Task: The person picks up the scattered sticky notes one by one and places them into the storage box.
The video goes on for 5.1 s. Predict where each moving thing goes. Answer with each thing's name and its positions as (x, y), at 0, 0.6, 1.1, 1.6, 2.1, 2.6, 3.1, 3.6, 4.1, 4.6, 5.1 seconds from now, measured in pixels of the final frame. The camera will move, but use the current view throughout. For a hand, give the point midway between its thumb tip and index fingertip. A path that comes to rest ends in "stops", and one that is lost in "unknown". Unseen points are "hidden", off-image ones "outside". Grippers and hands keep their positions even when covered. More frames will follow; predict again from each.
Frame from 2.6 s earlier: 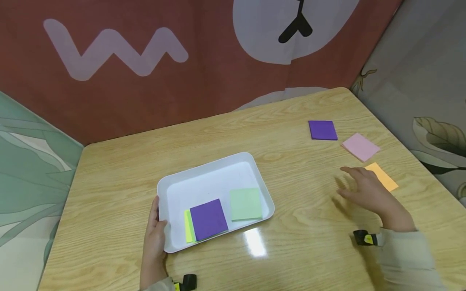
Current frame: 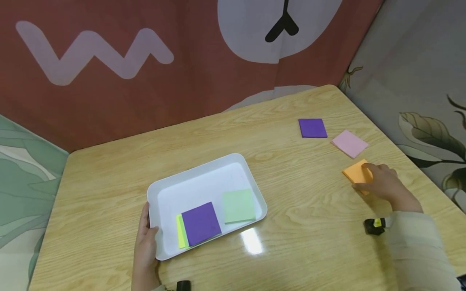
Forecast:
orange sticky note pad: (362, 175) (359, 174) (349, 172) (336, 168) (322, 167) (309, 167) (301, 165) (290, 164) (279, 167) (266, 171) (255, 175)
right hand: (362, 176) (359, 175) (351, 173) (339, 170) (325, 169) (314, 168) (306, 166) (295, 167) (284, 168) (272, 171) (261, 177)

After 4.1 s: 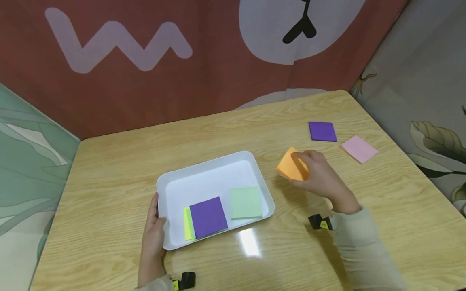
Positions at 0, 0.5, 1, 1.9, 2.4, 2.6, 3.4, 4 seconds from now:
orange sticky note pad: (294, 166) (282, 169) (272, 172) (252, 180) (244, 187) (242, 190) (242, 196) (241, 201)
right hand: (295, 169) (283, 171) (272, 176) (252, 185) (244, 193) (243, 195) (242, 200) (241, 205)

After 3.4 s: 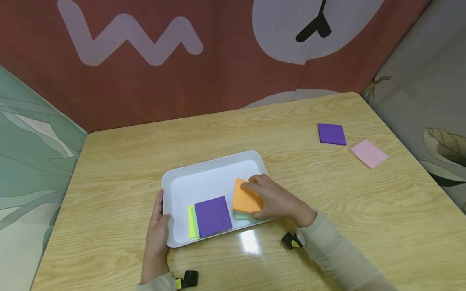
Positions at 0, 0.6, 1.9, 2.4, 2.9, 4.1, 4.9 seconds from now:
right hand: (249, 201) (248, 206) (264, 188) (281, 179) (297, 172) (329, 167) (349, 163)

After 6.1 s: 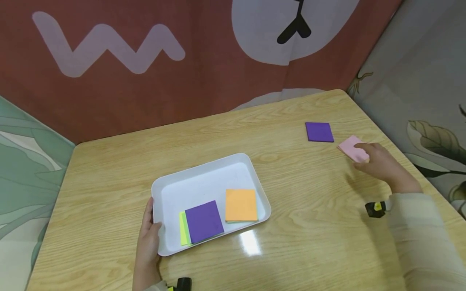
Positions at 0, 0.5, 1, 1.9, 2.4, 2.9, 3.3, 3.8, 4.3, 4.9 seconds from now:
pink sticky note pad: (355, 150) (355, 149) (354, 148) (353, 149) (353, 149) (357, 152) (353, 152) (347, 153) (335, 154) (318, 153)
right hand: (357, 155) (359, 155) (355, 154) (349, 149) (348, 150) (349, 149) (345, 151) (340, 152) (330, 154) (313, 156)

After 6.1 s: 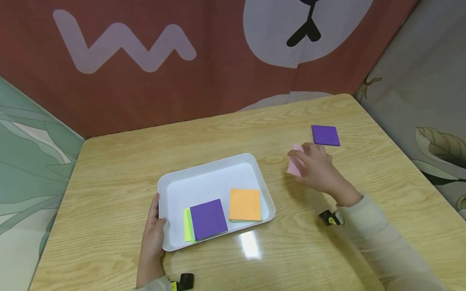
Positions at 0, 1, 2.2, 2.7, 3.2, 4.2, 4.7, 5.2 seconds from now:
pink sticky note pad: (301, 162) (276, 174) (242, 200) (241, 204) (243, 206) stops
right hand: (294, 167) (266, 181) (237, 209) (235, 213) (236, 214) (253, 183) (268, 174) (275, 170)

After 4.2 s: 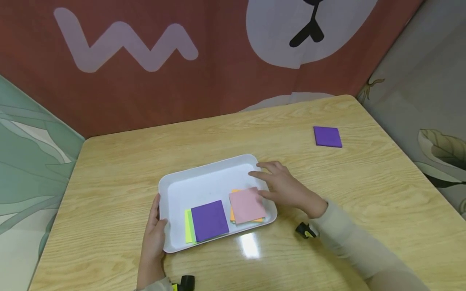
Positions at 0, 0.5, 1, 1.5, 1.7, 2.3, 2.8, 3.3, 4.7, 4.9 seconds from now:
right hand: (255, 184) (270, 176) (277, 171) (286, 165) (289, 162) (298, 157) (308, 151) (313, 147) (320, 141) (320, 140)

